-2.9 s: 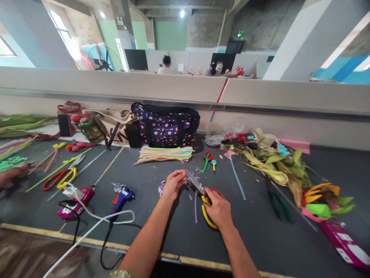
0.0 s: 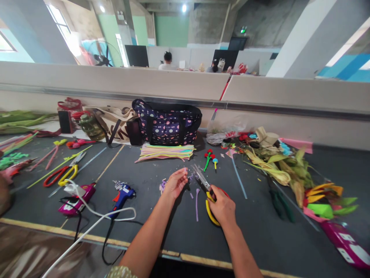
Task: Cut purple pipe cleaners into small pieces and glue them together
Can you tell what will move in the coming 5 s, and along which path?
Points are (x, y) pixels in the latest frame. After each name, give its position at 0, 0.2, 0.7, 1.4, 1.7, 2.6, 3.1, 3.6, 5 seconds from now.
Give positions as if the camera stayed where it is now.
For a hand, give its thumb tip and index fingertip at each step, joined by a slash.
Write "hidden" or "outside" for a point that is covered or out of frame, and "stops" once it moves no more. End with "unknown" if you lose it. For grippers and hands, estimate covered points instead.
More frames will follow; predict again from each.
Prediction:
small purple pipe cleaner piece: (188, 174) (188, 174) (189, 175) (189, 175) (188, 175) (189, 175) (189, 175) (173, 170) hidden
left hand: (186, 173)/(186, 169) (186, 173)/(186, 169) (187, 174)/(186, 171) (188, 174)/(187, 171) (187, 174)/(186, 171) (189, 175)/(186, 173) (189, 175)/(187, 173) (172, 170)/(175, 168) (190, 185)/(192, 186)

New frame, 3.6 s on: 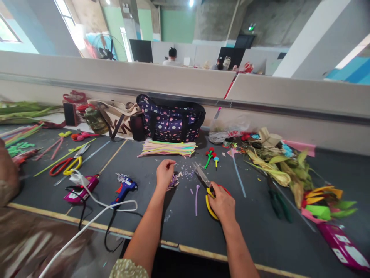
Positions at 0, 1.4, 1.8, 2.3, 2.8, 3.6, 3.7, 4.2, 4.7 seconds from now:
small purple pipe cleaner piece: hidden hidden hidden hidden (195, 184) (195, 178) (194, 175) (189, 170) (191, 171)
left hand: (174, 166)/(176, 164) (190, 181)/(193, 182) (192, 194)/(194, 194) (190, 173)/(190, 174) (195, 184)/(196, 183) (195, 179)/(196, 182) (195, 175)/(195, 177) (188, 168)/(188, 166) (190, 170)/(189, 168)

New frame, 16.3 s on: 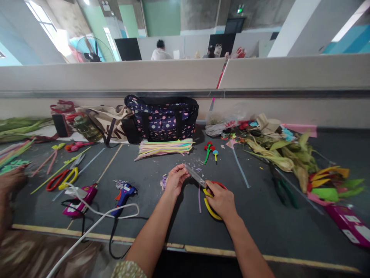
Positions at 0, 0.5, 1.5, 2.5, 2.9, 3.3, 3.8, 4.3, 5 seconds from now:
scissors with red and yellow handles: (207, 187) (207, 186) (211, 184) (219, 190) stops
purple pipe cleaner stem with coiled tip: (199, 198) (199, 198) (199, 198) (199, 198) (199, 198) (199, 198) (199, 198) (201, 191) (179, 190)
left hand: (187, 169)/(185, 167) (187, 169)/(185, 167) (183, 167)/(182, 165) (167, 176)/(167, 173) (166, 175)/(167, 172) (165, 175)/(167, 172) (163, 174)/(164, 172) (172, 177)/(173, 176) (180, 182)/(182, 184)
right hand: (211, 191)/(206, 184) (210, 192)/(205, 185) (214, 190)/(212, 179) (218, 196)/(221, 186) (221, 207)/(220, 203) unknown

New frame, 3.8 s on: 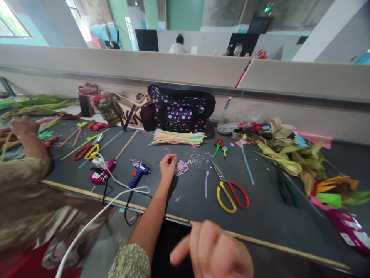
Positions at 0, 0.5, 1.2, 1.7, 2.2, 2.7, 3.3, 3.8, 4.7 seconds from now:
blue hot glue gun: (139, 171) (139, 171) (139, 171) (139, 171) (139, 171) (139, 171) (141, 174) (184, 178) (216, 164)
purple pipe cleaner stem with coiled tip: (206, 184) (208, 179) (191, 172) (186, 171) (163, 164) (131, 176) (153, 181) (174, 186) (134, 172)
left hand: (176, 158)/(177, 157) (184, 161)/(185, 162) (192, 166)/(193, 169) (187, 161)/(187, 165) (161, 156)/(163, 159) (134, 176)/(134, 175) (136, 182)/(134, 177) (177, 189)/(181, 185) (138, 173)/(140, 169)
right hand: outside (205, 180)/(210, 183) (188, 188)/(189, 187) unknown

